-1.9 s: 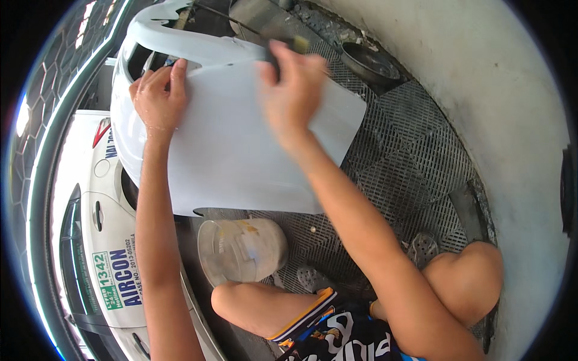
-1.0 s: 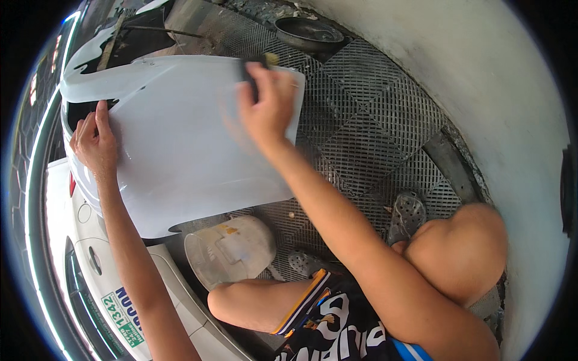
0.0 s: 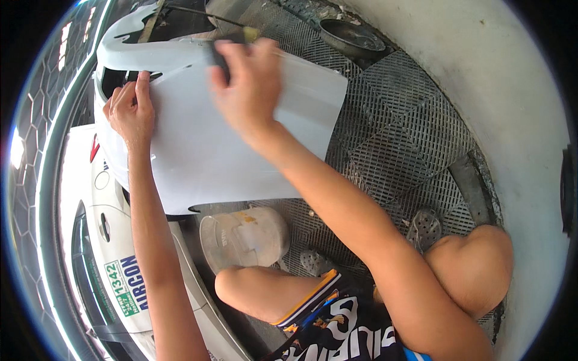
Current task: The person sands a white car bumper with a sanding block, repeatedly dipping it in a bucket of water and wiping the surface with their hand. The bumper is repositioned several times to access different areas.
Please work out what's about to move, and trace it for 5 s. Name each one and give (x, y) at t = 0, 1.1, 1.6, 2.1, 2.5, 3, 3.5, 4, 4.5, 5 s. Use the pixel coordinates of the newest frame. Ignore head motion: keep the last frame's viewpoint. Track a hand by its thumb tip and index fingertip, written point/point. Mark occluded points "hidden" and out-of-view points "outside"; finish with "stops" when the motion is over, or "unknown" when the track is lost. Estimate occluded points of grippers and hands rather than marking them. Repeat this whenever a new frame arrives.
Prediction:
black sanding block wrapped in sandpaper: (229, 58) (195, 75) (272, 72) (334, 114) (344, 84) (256, 59) (311, 77) (326, 87) (346, 165) (371, 183)
left hand: (146, 75)/(143, 90) (149, 76)/(145, 89) (144, 73)/(142, 90) (141, 74)/(142, 81) (142, 72)/(139, 80) (140, 74)/(142, 73) (140, 72)/(142, 79) (142, 73)/(136, 76) (113, 132)/(104, 124) (218, 237)/(225, 238)
right hand: (223, 72)/(229, 53) (195, 96)/(193, 75) (269, 83)/(280, 66) (314, 115)/(335, 106) (333, 92)/(347, 86) (248, 78)/(255, 58) (290, 80)/(302, 69) (308, 111)/(331, 99) (353, 157)/(357, 152) (368, 166)/(357, 176)

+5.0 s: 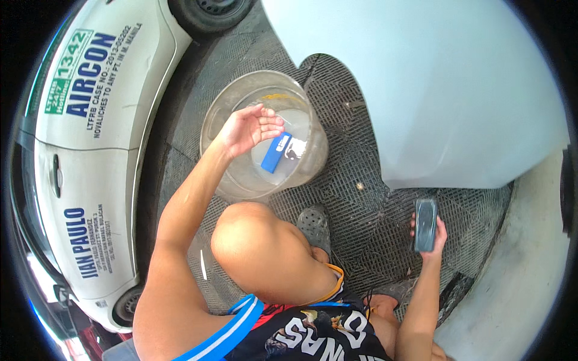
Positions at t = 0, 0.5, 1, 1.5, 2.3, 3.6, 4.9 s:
black sanding block wrapped in sandpaper: (425, 226) (403, 223) (437, 195) (415, 157) (246, 93) hidden (455, 135)
left hand: (255, 106)/(266, 116) (295, 171)/(295, 171) (465, 164)/(454, 171) (407, 173)/(423, 135) (236, 116)/(231, 70) unknown
right hand: (439, 216)/(421, 208) (411, 207)/(395, 210) (431, 172)/(423, 175) (404, 163)/(425, 129) (336, 133)/(349, 107) (553, 125)/(538, 109) (539, 128)/(520, 111)

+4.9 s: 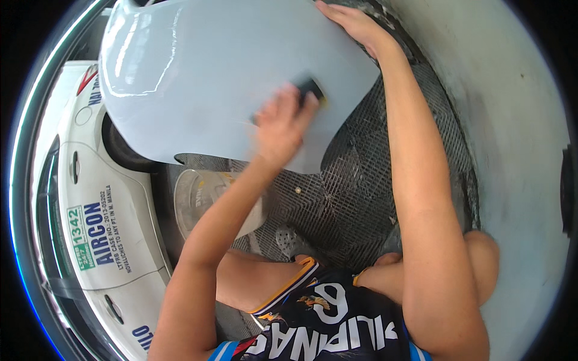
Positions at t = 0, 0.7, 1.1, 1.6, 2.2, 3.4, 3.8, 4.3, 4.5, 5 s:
black sanding block wrapped in sandpaper: (294, 101) (189, 115) (182, 135) (182, 144) (186, 151) (224, 207) (260, 196) (131, 185) (109, 84) (123, 9)
left hand: (290, 127)/(310, 108) (217, 130)/(165, 117) (205, 148)/(159, 134) (195, 149)/(161, 138) (186, 153)/(166, 140) (224, 199)/(223, 195) (268, 191)/(263, 180) (127, 181)/(130, 170) (117, 92)/(106, 81) (131, 2)/(126, 2)
right hand: (318, 8)/(317, 16) (204, 81)/(209, 82) (199, 122)/(198, 114) (201, 128)/(196, 131) (190, 134)/(194, 134) (246, 219)/(249, 215) (266, 200)/(269, 197) (125, 6)/outside outside outside

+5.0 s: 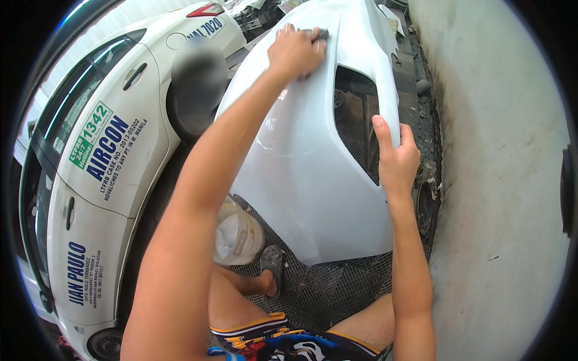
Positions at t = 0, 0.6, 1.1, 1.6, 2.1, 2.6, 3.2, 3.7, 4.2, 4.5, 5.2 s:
black sanding block wrapped in sandpaper: (309, 42) (311, 42) (310, 48) (313, 32) (297, 36) (288, 41) (283, 58) (280, 68) (278, 65) (292, 100) (296, 61)
left hand: (320, 49)/(315, 35) (322, 42)/(317, 31) (321, 52)/(319, 39) (317, 36)/(317, 25) (306, 43)/(318, 35) (292, 44)/(299, 34) (292, 70)/(296, 61) (292, 81)/(293, 73) (290, 73)/(292, 64) (301, 97)/(304, 89) (309, 68)/(309, 60)
right hand: (375, 118)/(384, 132) (378, 118)/(385, 133) (377, 117)/(384, 134) (381, 118)/(387, 132) (384, 118)/(389, 134) (383, 117)/(387, 134) (386, 117)/(389, 134) stops

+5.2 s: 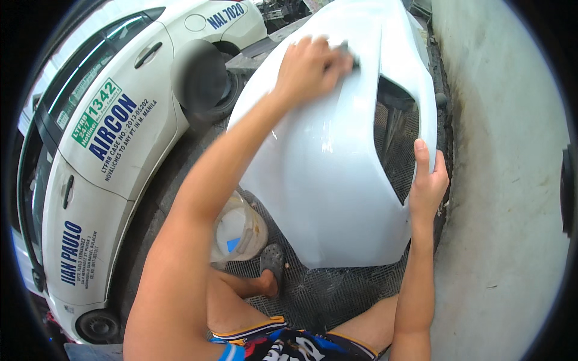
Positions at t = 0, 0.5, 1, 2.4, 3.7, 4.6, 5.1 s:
black sanding block wrapped in sandpaper: (331, 61) (302, 78) (328, 78) (362, 194) (335, 149) (342, 157) (352, 192)
left hand: (343, 72)/(344, 63) (315, 90)/(313, 81) (344, 90)/(343, 79) (371, 179)/(370, 160) (349, 148)/(345, 131) (367, 196)/(376, 188) (360, 192)/(373, 177)

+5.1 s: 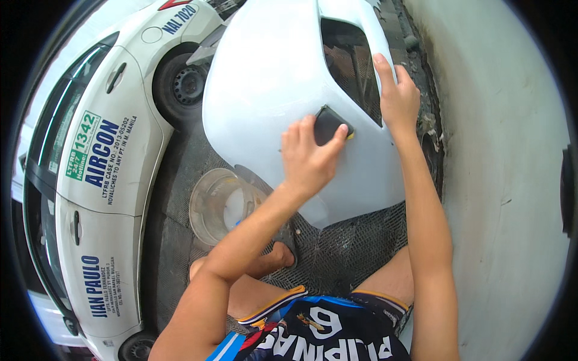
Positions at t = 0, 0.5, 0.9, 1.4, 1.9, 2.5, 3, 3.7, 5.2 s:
black sanding block wrapped in sandpaper: (327, 128) (281, 89) (281, 66) (286, 74) (285, 110) (214, 104) (240, 110) (263, 46) (343, 130)
left hand: (336, 127)/(343, 108) (294, 90)/(305, 76) (299, 69)/(310, 58) (300, 69)/(311, 55) (295, 97)/(307, 82) (232, 92)/(228, 81) (257, 116)/(245, 106) (281, 58)/(291, 45) (350, 131)/(361, 120)
right hand: (376, 56)/(380, 79) (379, 57)/(382, 82) (384, 58)/(386, 84) (388, 60)/(389, 82) (392, 59)/(393, 84) (395, 57)/(389, 73) (396, 55)/(392, 77) (386, 61)/(388, 85) (375, 58)/(381, 81)

